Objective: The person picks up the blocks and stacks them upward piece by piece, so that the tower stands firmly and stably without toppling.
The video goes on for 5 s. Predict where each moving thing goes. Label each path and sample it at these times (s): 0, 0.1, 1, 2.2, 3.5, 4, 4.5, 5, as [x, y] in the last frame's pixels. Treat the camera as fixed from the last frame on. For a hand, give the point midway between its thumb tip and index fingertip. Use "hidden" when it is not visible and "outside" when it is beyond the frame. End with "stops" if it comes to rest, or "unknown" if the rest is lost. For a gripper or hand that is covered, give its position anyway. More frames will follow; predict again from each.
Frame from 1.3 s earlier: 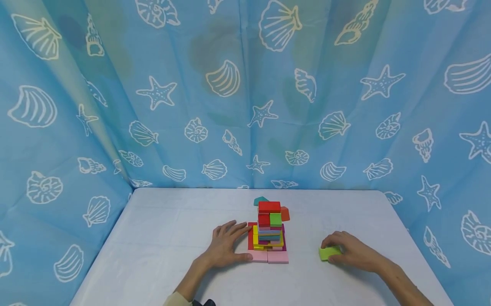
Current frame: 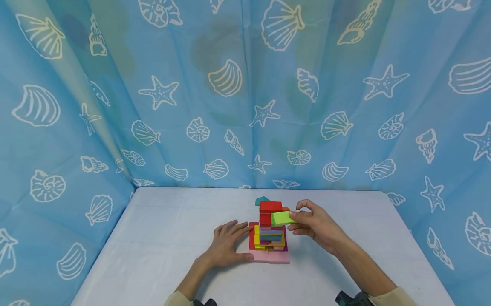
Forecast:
lime green rectangular block: [283, 218] [283, 218] [278, 218] [271, 217] stops
orange triangular block: [286, 209] [286, 209] [286, 209] [286, 209] [286, 209] [287, 211] [279, 187] [270, 199]
right hand: [294, 208] [293, 209] [290, 212] [284, 214] [292, 208] [288, 211] [284, 187] [274, 196]

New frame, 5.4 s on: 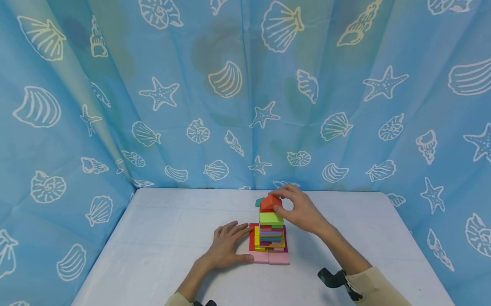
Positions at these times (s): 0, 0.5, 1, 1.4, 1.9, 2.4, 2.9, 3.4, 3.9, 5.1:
right hand: [274, 200] [273, 202] [274, 202] [275, 199] [275, 202] [288, 196] [288, 235] stops

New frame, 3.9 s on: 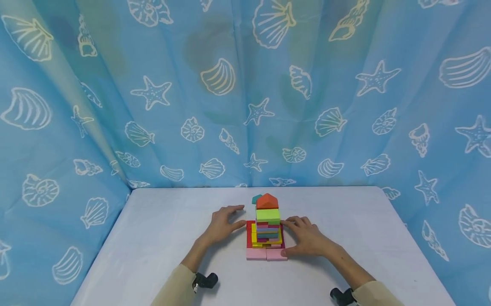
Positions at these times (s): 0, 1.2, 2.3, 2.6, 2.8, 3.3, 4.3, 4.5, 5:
teal triangular block: [256, 199] [256, 198] [250, 198] [246, 191] [247, 186] [256, 206] [265, 212] stops
left hand: [249, 212] [258, 198] [249, 199] [245, 193] [245, 189] [253, 206] [262, 212] stops

